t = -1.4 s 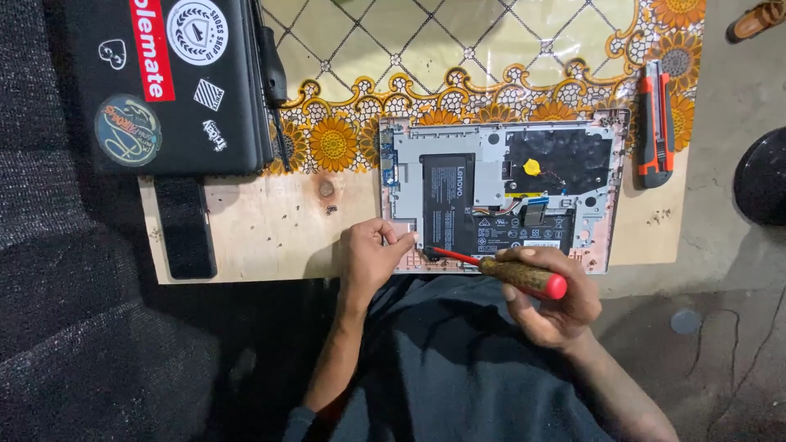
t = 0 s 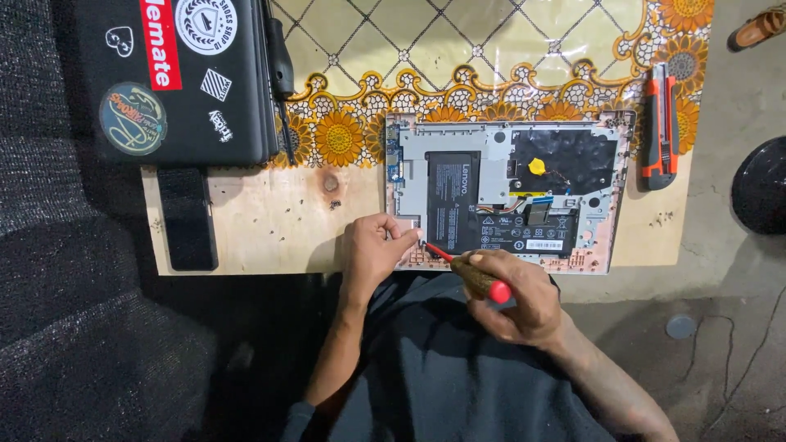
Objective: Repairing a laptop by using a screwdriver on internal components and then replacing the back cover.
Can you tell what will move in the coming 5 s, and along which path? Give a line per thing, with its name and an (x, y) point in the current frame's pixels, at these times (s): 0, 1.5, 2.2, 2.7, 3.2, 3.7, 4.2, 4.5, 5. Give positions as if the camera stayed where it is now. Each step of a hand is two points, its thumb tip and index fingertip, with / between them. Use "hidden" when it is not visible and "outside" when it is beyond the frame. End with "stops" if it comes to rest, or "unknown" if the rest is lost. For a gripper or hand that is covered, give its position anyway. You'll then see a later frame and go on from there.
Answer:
red and tan screwdriver: (470, 271) (453, 262) (445, 268) (431, 272) (428, 284) (424, 288) (423, 296) (454, 280) (503, 245)
left hand: (415, 234)/(396, 244) (419, 235)/(397, 243) (419, 235)/(401, 242) (420, 232)/(399, 241) (421, 234)/(401, 241) (420, 231)/(400, 238) (418, 233)/(400, 240) (385, 203)/(402, 205) (395, 210)/(415, 184)
right hand: (470, 295)/(477, 262) (447, 286)/(472, 280) (435, 291)/(454, 292) (431, 314)/(439, 300) (438, 313)/(432, 312) (426, 320)/(427, 323) (416, 332)/(420, 337) (464, 307)/(471, 309) (511, 271)/(586, 270)

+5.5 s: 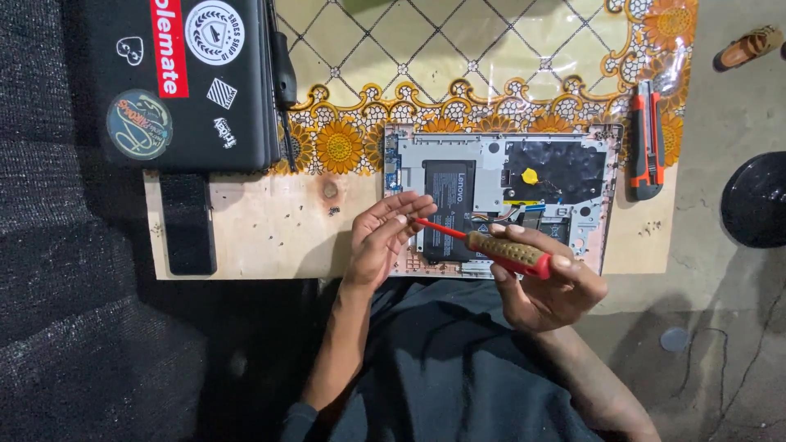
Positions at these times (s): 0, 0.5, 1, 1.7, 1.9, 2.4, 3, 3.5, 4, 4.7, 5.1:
red and tan screwdriver: (488, 244) (483, 246) (487, 247) (491, 244) (490, 245) (482, 245) (472, 160) (443, 138) (434, 138) (395, 134) (387, 138)
left hand: (405, 217)/(415, 191) (404, 222)/(418, 197) (402, 218)/(416, 195) (406, 213)/(414, 206) (406, 213)/(415, 208) (403, 214)/(411, 208) (394, 181)/(393, 197) (395, 155)/(396, 177) (398, 158)/(399, 178) (395, 161)/(396, 177) (396, 164)/(396, 184)
right hand: (495, 271)/(558, 269) (492, 272)/(555, 268) (493, 276)/(560, 275) (500, 278)/(572, 278) (496, 276)/(570, 275) (491, 274)/(554, 272) (475, 182)/(533, 163) (449, 155)/(477, 129) (440, 153)/(457, 125) (387, 142)/(391, 145) (376, 150)/(393, 151)

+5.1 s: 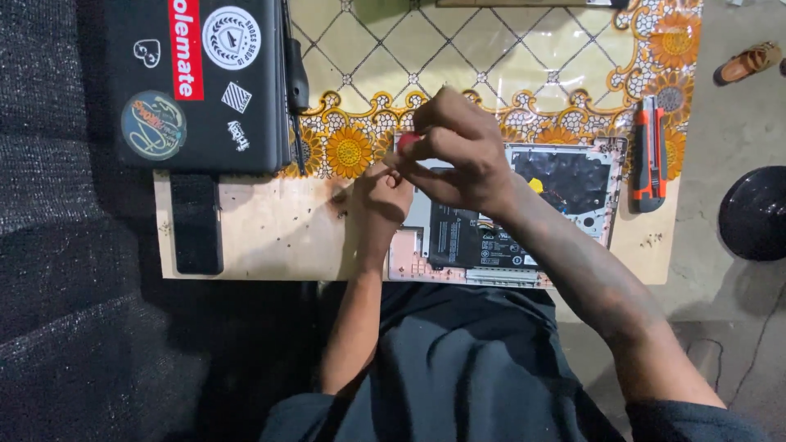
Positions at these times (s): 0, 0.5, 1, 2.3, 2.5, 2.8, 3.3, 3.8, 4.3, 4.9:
red and tan screwdriver: (405, 147) (383, 160) (395, 156) (412, 164) (444, 140) (446, 154) (474, 137) (555, 213) (534, 237) (534, 239)
left hand: (407, 170)/(406, 190) (407, 167)/(404, 176) (412, 164)/(402, 173) (409, 174)/(406, 190) (412, 170)/(407, 188) (411, 170)/(407, 187) (412, 167)/(409, 184) (417, 204)/(421, 177) (436, 208)/(444, 179) (437, 210)/(446, 183)
right hand: (394, 159)/(411, 160) (375, 175)/(389, 176) (376, 171)/(405, 165) (409, 184)/(419, 178) (440, 146)/(458, 150) (438, 167)/(454, 164) (477, 140)/(496, 135) (603, 237)/(636, 226) (568, 268)/(609, 255) (569, 271)/(608, 260)

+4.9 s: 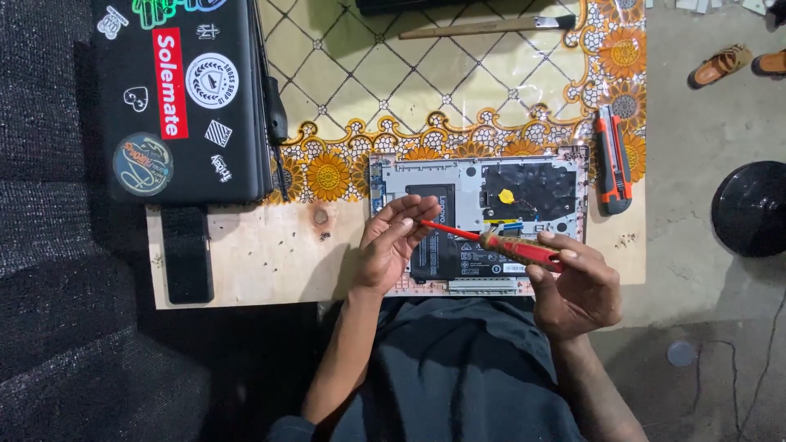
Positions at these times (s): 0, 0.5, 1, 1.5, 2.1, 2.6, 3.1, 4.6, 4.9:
red and tan screwdriver: (496, 242) (502, 235) (503, 235) (506, 237) (509, 240) (505, 243) (510, 243) (553, 224) (568, 218)
left hand: (409, 222)/(416, 196) (411, 226)/(421, 202) (413, 225)/(424, 204) (420, 233)/(436, 216) (422, 232)/(435, 214) (422, 232)/(435, 216) (425, 231)/(441, 216) (419, 222)/(428, 208) (387, 211)/(391, 191)
right hand: (531, 270)/(565, 257) (546, 254)/(576, 238) (548, 252)/(575, 238) (552, 253)/(581, 236) (552, 261)/(582, 244) (542, 264)/(575, 248) (546, 263)/(576, 249) (612, 249)/(645, 242) (621, 241)/(655, 237)

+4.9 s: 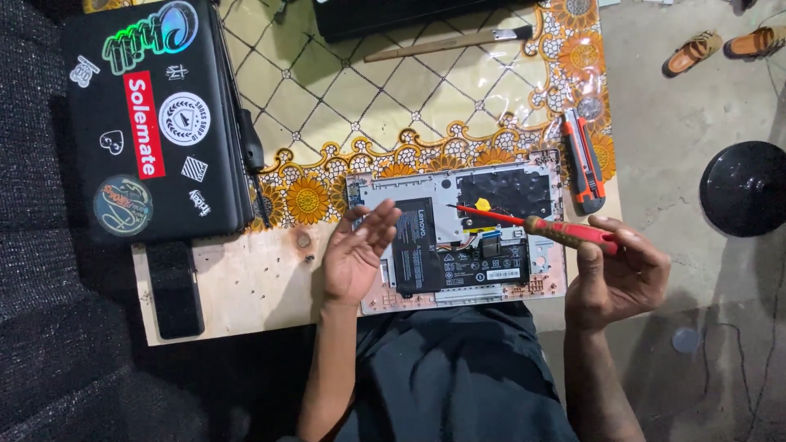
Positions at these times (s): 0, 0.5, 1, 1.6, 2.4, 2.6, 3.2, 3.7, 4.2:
red and tan screwdriver: (538, 226) (530, 200) (502, 192) (483, 186) (427, 152) (443, 146) (424, 162) (418, 166) (443, 155)
left hand: (366, 231)/(368, 212) (351, 227)/(360, 211) (378, 230)/(393, 219) (399, 233)/(408, 217) (393, 230)/(404, 217) stops
right hand: (590, 245)/(622, 239) (566, 218)/(592, 208) (526, 209)/(559, 195) (504, 201)/(530, 187) (416, 154)/(418, 143) (429, 154)/(444, 138) (410, 167)/(421, 164) (405, 177)/(411, 174) (443, 159)/(455, 153)

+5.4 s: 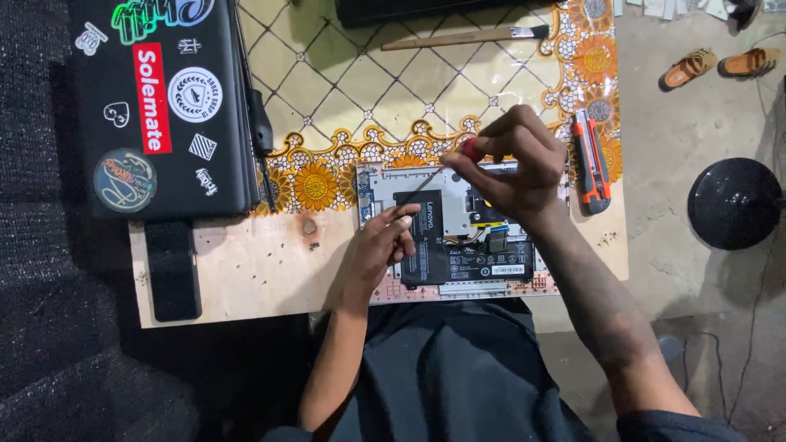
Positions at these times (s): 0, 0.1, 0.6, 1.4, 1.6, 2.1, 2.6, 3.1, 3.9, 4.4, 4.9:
red and tan screwdriver: (468, 151) (459, 152) (458, 155) (469, 154) (461, 152) (470, 146) (466, 148) (500, 151) (493, 249) stops
left hand: (407, 219)/(416, 207) (408, 220)/(419, 209) (407, 221)/(417, 209) (408, 221)/(419, 211) (407, 220)/(418, 211) (406, 220)/(418, 209) (406, 219)/(418, 208) (408, 227)/(426, 205) (391, 213)/(427, 196) stops
right hand: (454, 152)/(478, 149) (443, 162)/(470, 149) (448, 160)/(466, 167) (452, 161)/(471, 160) (452, 159)/(463, 161) (463, 149)/(482, 155) (453, 152)/(470, 155) (486, 161)/(530, 133) (498, 265)/(556, 255) (496, 265)/(553, 256) (495, 266)/(548, 255)

